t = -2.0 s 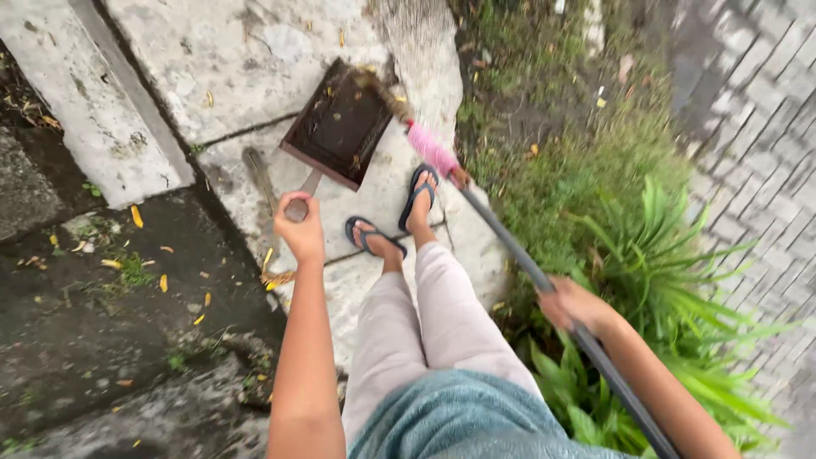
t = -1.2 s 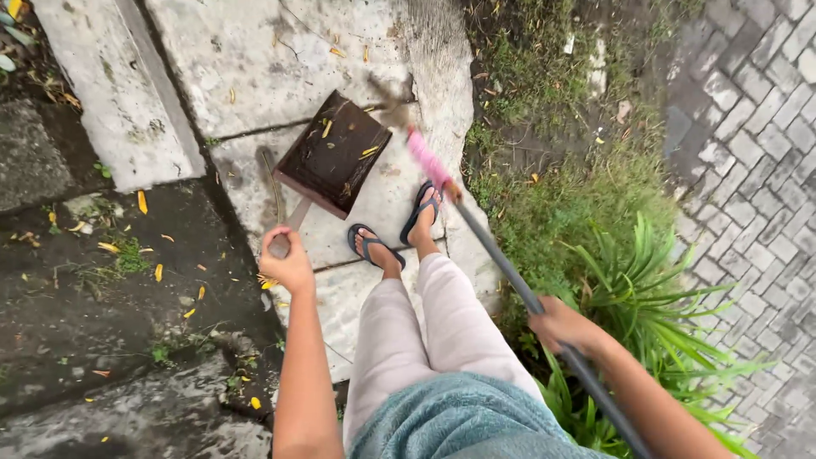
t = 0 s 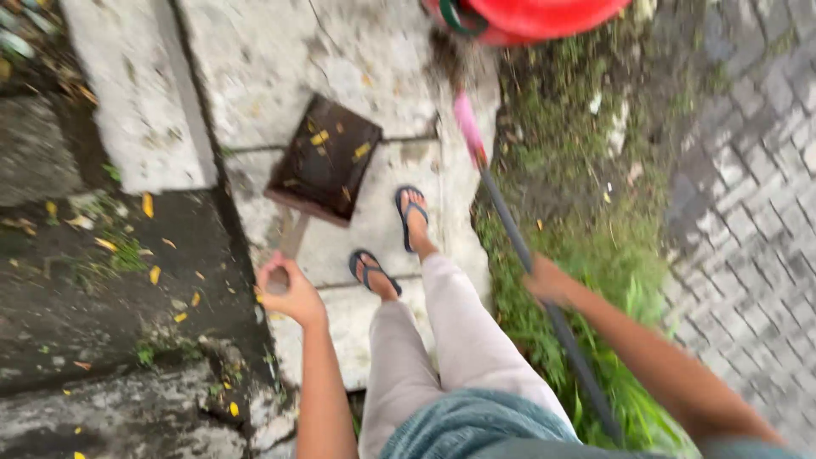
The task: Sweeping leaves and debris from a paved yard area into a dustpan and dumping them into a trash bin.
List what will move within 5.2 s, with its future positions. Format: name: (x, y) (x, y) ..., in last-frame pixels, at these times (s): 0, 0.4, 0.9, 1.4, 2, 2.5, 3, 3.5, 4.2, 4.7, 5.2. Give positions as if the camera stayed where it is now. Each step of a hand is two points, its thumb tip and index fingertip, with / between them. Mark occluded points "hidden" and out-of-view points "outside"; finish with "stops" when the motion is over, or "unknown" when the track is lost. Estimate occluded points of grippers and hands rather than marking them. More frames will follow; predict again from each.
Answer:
broom with grey handle and pink binding: (495, 194) (532, 174) (470, 226) (448, 200) (277, 56) (8, 9) outside outside outside outside outside
brown long-handled dustpan: (323, 162) (327, 159) (330, 161) (330, 159) (271, 140) (275, 156) stops
left hand: (286, 261)/(284, 263) (289, 255)/(288, 257) (296, 264)/(293, 265) (272, 258)/(271, 262) (205, 250)/(202, 252) (245, 104)/(153, 90) outside unknown
right hand: (525, 278)/(531, 267) (558, 260)/(558, 254) (573, 317)/(559, 301) (534, 268)/(523, 253) (377, 141)/(377, 138) (89, 83)/(117, 74) outside outside outside outside outside

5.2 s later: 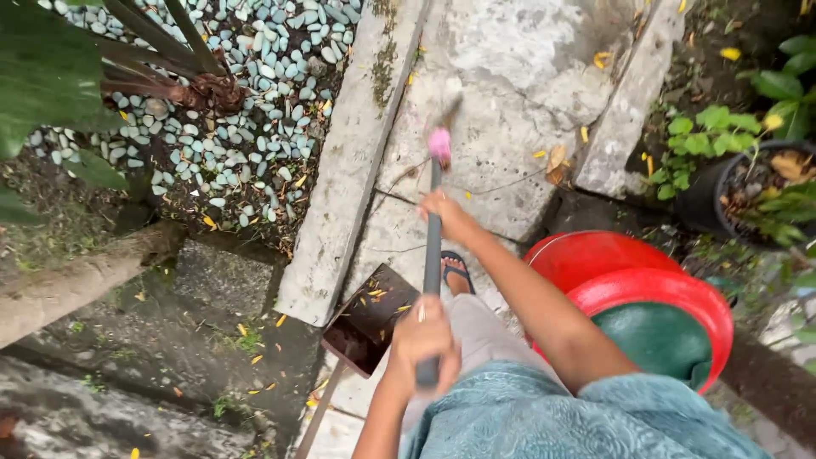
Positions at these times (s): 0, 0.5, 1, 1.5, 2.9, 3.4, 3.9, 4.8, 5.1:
broom with grey handle and pink binding: (435, 210) (372, 117) outside outside outside outside outside outside outside
left hand: (453, 340)/(440, 331) (414, 265)/(390, 284) outside outside unknown
right hand: (419, 211)/(428, 215) (354, 146)/(368, 148) outside outside outside outside outside outside outside

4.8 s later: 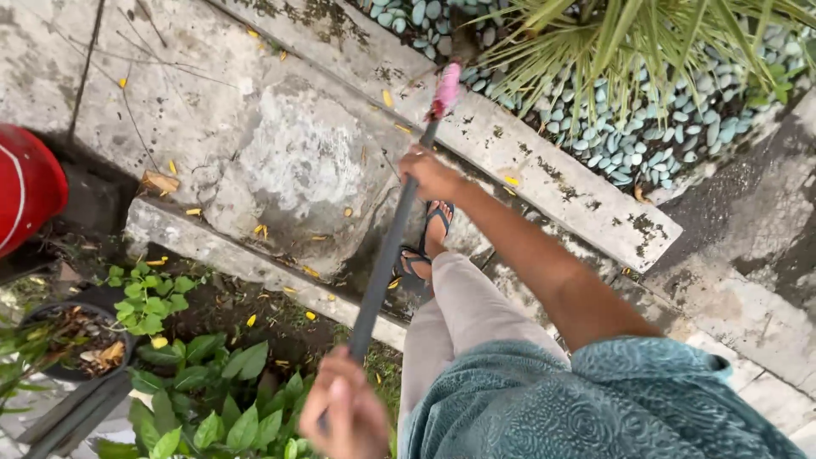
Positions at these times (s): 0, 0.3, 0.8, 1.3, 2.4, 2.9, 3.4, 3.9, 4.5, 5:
broom with grey handle and pink binding: (413, 179) (371, 203) (349, 249) (416, 237) (432, 291) (449, 273) (429, 325) (654, 340) (633, 365) (615, 381)
left hand: (328, 385)/(343, 400) (321, 373)/(333, 379) (345, 360)/(335, 339) (413, 322)/(411, 312) (445, 379)/(441, 370) (437, 374)/(442, 341) outside/(415, 417) (639, 440)/(643, 415) outside/(626, 444) outside/(653, 455)
right hand: (415, 192)/(407, 180) (366, 241)/(358, 232) (349, 257)/(346, 250) (405, 256)/(403, 251) (423, 319)/(428, 310) (436, 287)/(431, 282) (420, 366)/(413, 356) (626, 321)/(625, 314) (598, 351)/(599, 344) (594, 366)/(588, 356)

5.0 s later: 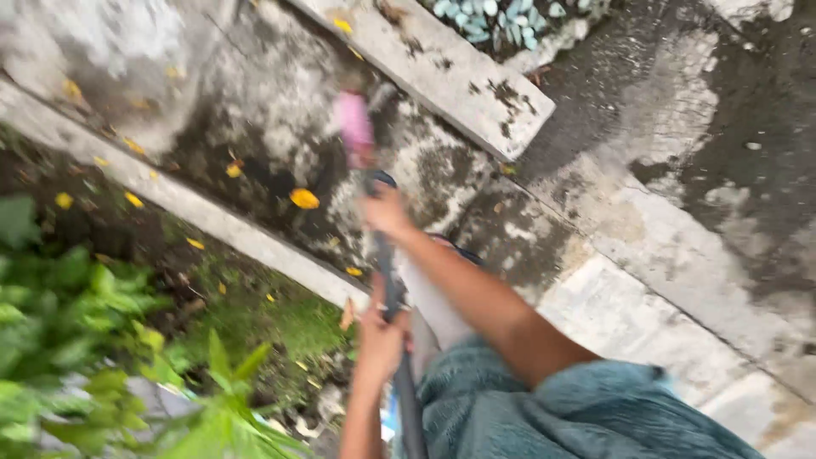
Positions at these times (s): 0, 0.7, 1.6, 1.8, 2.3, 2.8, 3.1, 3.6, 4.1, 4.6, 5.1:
broom with grey handle and pink binding: (372, 198) (408, 218) (705, 198) (700, 188) (721, 176) (733, 201) (733, 184) (762, 220) (636, 295) (653, 286) (567, 352)
left hand: (411, 321)/(401, 284) (478, 322)/(458, 289) (789, 277)/(779, 273) (773, 261)/(766, 261) outside/(799, 251) outside outside outside (706, 388)/(698, 383) (683, 378)/(682, 379) outside/(603, 443)
right hand: (368, 196)/(367, 188) (410, 236)/(406, 211) (692, 213)/(683, 197) (687, 202)/(676, 194) (714, 193)/(700, 186) (736, 226)/(723, 209) (730, 203)/(714, 185) (762, 239)/(751, 218) (631, 310)/(623, 295) (638, 293)/(635, 289) (560, 367)/(555, 350)

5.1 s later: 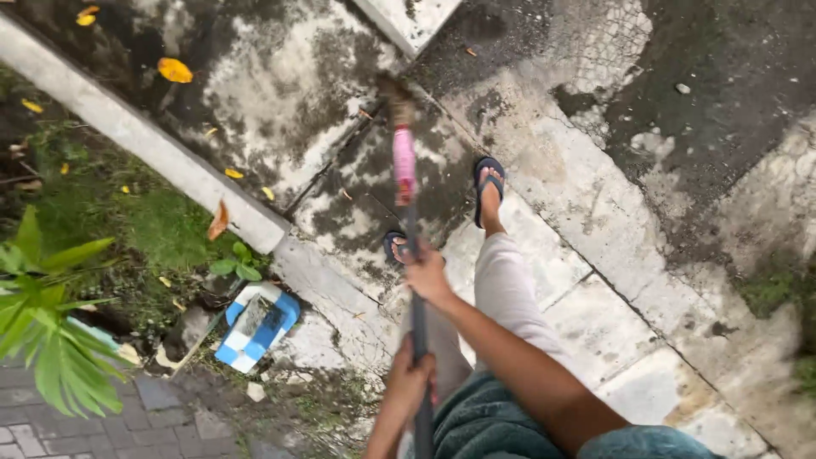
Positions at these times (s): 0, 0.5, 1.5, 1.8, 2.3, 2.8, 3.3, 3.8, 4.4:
broom with grey handle and pink binding: (412, 229) (332, 208) (431, 220) (456, 192) (448, 211) (396, 236) (242, 268) (413, 331) (267, 341)
left hand: (432, 354)/(430, 334) (374, 326)/(365, 302) (398, 351)/(397, 311) (460, 302)/(459, 272) (460, 337)/(455, 303) (417, 379)/(404, 338) (301, 390)/(266, 361) (392, 406)/(384, 404) (270, 436)/(268, 435)
right hand: (407, 254)/(408, 236) (336, 233)/(341, 211) (413, 246)/(419, 237) (436, 211)/(451, 207) (441, 240)/(442, 215) (390, 262)/(391, 244) (244, 293)/(252, 289) (392, 319)/(394, 321) (257, 337)/(263, 335)

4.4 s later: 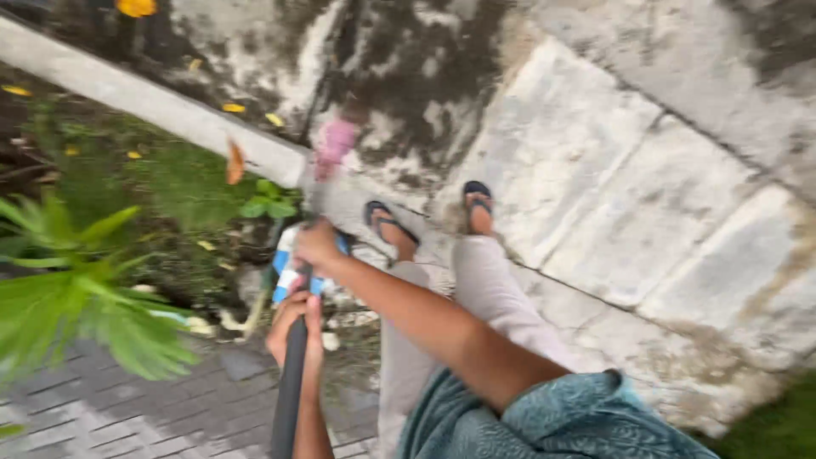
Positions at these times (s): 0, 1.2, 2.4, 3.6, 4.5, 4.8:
broom with grey handle and pink binding: (312, 217) (256, 261) (172, 423) (118, 373) (161, 350) (158, 391)
left hand: (344, 300)/(341, 300) (238, 399)/(246, 392) outside outside outside outside
right hand: (303, 231)/(310, 230) (246, 290)/(254, 273) (183, 403)/(144, 405) (156, 407)/(146, 404) (200, 382)/(195, 376) (196, 397)/(194, 394)

